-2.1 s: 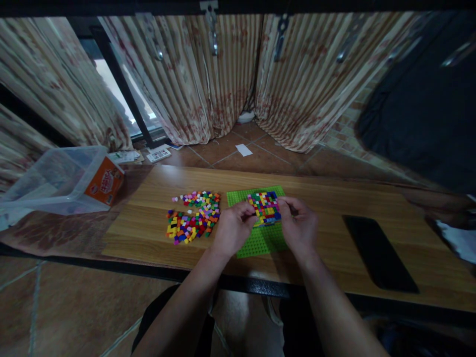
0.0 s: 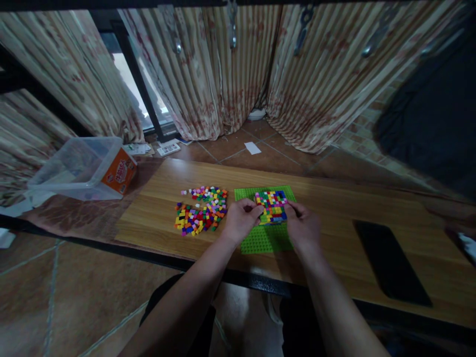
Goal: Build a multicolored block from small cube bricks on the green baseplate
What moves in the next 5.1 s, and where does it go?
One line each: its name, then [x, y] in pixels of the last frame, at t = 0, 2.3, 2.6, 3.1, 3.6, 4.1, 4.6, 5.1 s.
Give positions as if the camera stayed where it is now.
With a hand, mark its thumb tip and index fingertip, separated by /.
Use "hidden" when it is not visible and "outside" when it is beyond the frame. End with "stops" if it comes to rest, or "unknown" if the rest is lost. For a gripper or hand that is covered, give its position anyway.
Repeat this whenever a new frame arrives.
left hand: [263, 207]/[259, 213] [181, 210]/[190, 198] [178, 206]/[187, 197] [202, 202]/[209, 196] [197, 204]/[203, 202] [202, 199]/[208, 200] [206, 201]/[209, 196] [213, 192]/[216, 196]
right hand: [286, 204]/[282, 203] [281, 207]/[286, 204] [281, 207]/[286, 205] [280, 206]/[284, 204] [280, 207]/[282, 204] [280, 207]/[283, 204] [280, 207]/[283, 204] [289, 203]/[293, 197]

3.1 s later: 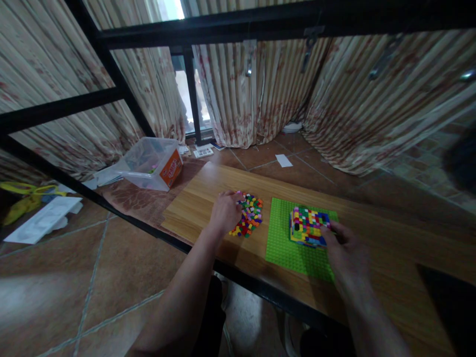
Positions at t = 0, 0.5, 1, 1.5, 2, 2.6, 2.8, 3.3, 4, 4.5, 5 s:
left hand: [239, 206]/[245, 201] [233, 207]/[239, 206] [239, 203]/[244, 205] [242, 205]/[244, 201] [253, 198]/[255, 203] [297, 211]/[293, 218] [291, 208]/[286, 220] [221, 183]/[221, 191] [222, 188]/[225, 189] stops
right hand: [323, 225]/[325, 223] [324, 226]/[324, 223] [324, 226]/[324, 223] [324, 226]/[325, 224] [337, 224]/[340, 219] [295, 215]/[290, 213] [290, 213]/[285, 214] [253, 203]/[251, 203] [250, 204]/[250, 203] [254, 205]/[253, 204] [248, 201]/[249, 203]

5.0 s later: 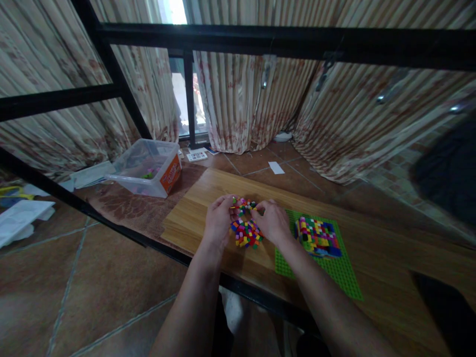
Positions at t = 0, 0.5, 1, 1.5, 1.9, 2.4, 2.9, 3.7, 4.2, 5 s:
small yellow brick: hidden [347, 225] [348, 240] [326, 242] [326, 239] [323, 240] [323, 240] hidden hidden hidden
left hand: [236, 198]/[238, 199] [286, 224]/[283, 228] [309, 236]/[307, 240] [304, 236]/[305, 240] [305, 238]/[306, 241] [312, 244]/[318, 243] [322, 250]/[324, 250] [337, 246]/[324, 263] [323, 240]/[317, 261] [328, 262]/[328, 251]
right hand: [254, 210]/[254, 212] [347, 229]/[348, 223] [356, 239]/[346, 239] [328, 243]/[323, 243] [332, 242]/[329, 244] [330, 242]/[326, 242] [349, 237]/[343, 239] [335, 252]/[330, 250] [330, 247]/[328, 248] [330, 244]/[330, 244]

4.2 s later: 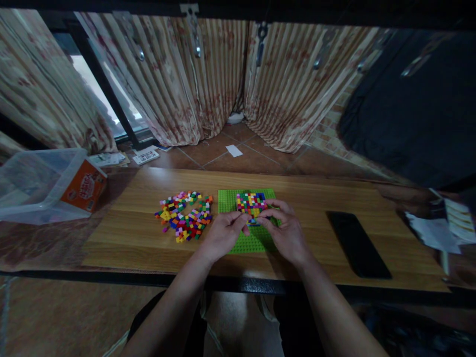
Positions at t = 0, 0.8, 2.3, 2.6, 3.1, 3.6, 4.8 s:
small orange brick: hidden hidden hidden hidden hidden [179, 210] [248, 213]
left hand: [249, 215]/[249, 234] [257, 232]/[260, 222] [171, 225]/[178, 224] [166, 232]/[177, 223] [174, 231]/[182, 224] [184, 217]/[180, 216] [248, 217]/[250, 211]
right hand: [259, 218]/[258, 219] [259, 215]/[260, 215] [267, 209]/[268, 209] [266, 209]/[267, 209] [265, 209]/[266, 208] [265, 208]/[265, 207] [271, 205]/[268, 203]

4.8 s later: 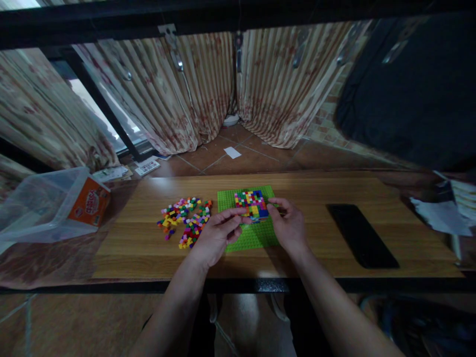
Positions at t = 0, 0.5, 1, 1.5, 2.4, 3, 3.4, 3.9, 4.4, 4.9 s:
small dark blue brick: hidden hidden hidden hidden hidden hidden hidden [225, 221] [231, 220] [254, 210]
left hand: [245, 218]/[248, 212] [249, 227]/[251, 205] [239, 220]/[242, 214] [245, 225]/[252, 218] [248, 226]/[254, 218] [247, 225]/[251, 216] [240, 217]/[242, 212] [217, 200]/[235, 204] [218, 201]/[240, 204] [236, 218]/[241, 218]
right hand: [269, 204]/[267, 202] [248, 226]/[238, 221] [255, 215]/[250, 214] [252, 213]/[248, 212] [255, 211]/[254, 199] [255, 208]/[254, 198] [249, 207]/[253, 198] [252, 206]/[253, 198] [234, 223]/[230, 220] [257, 215]/[256, 214]

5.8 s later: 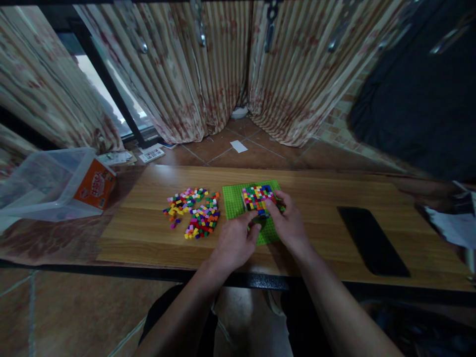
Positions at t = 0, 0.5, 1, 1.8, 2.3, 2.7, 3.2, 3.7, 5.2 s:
left hand: [261, 226]/[266, 216] [261, 228]/[266, 215] [245, 219]/[246, 207] [190, 213]/[197, 212] [170, 219]/[172, 210] [175, 219]/[177, 212] [175, 212]/[179, 210] [184, 201]/[186, 198] [190, 203]/[189, 215]
right hand: [268, 200]/[272, 192] [257, 203]/[269, 188] [281, 193]/[275, 190] [274, 199]/[274, 197] [272, 199]/[275, 197] [269, 201]/[275, 197] [267, 201]/[274, 196] [266, 201]/[272, 196] [263, 202]/[270, 196]

